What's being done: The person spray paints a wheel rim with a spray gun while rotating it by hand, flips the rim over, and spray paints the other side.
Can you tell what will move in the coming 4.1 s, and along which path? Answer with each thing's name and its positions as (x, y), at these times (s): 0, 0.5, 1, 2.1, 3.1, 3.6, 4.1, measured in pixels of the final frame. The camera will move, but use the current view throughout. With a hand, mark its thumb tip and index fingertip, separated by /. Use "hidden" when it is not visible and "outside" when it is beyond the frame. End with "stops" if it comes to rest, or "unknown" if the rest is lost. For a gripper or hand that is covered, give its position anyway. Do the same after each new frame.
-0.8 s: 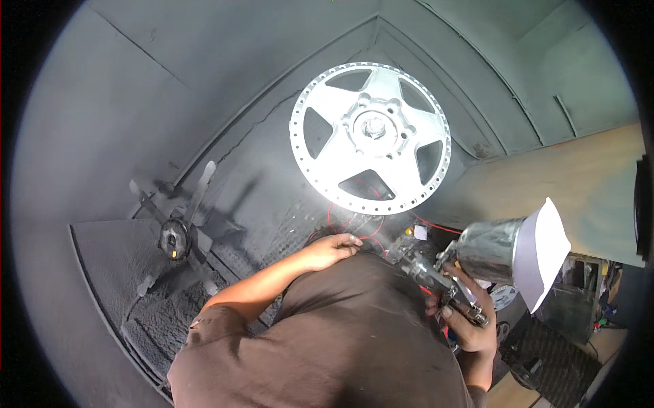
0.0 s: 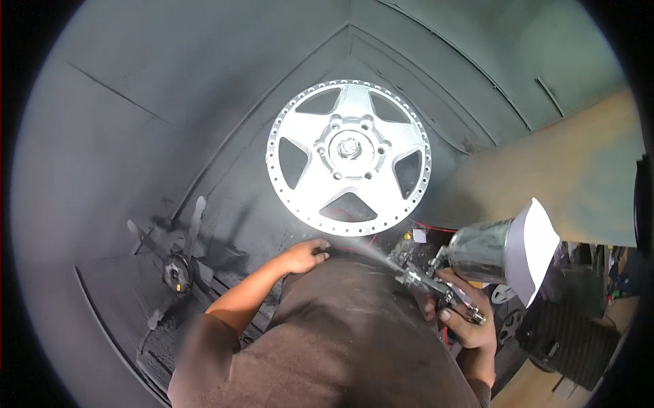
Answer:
metal spray gun with cup and white paper strainer: (468, 267) (530, 216) (510, 248) (281, 382) outside outside outside
red air hose: (433, 227) (466, 289) (440, 312) (381, 391) (315, 407) (305, 334) (305, 334)
left hand: (325, 256)/(326, 246) (291, 318)/(288, 318) (345, 327)/(338, 320) (405, 384)/(401, 385) (445, 345)/(446, 341) outside (338, 380)/(330, 373)
right hand: (444, 314)/(441, 274) (507, 237)/(509, 206) (490, 283)/(480, 241) (293, 394)/(274, 382) outside (358, 391)/(347, 377) (388, 315)/(394, 298)

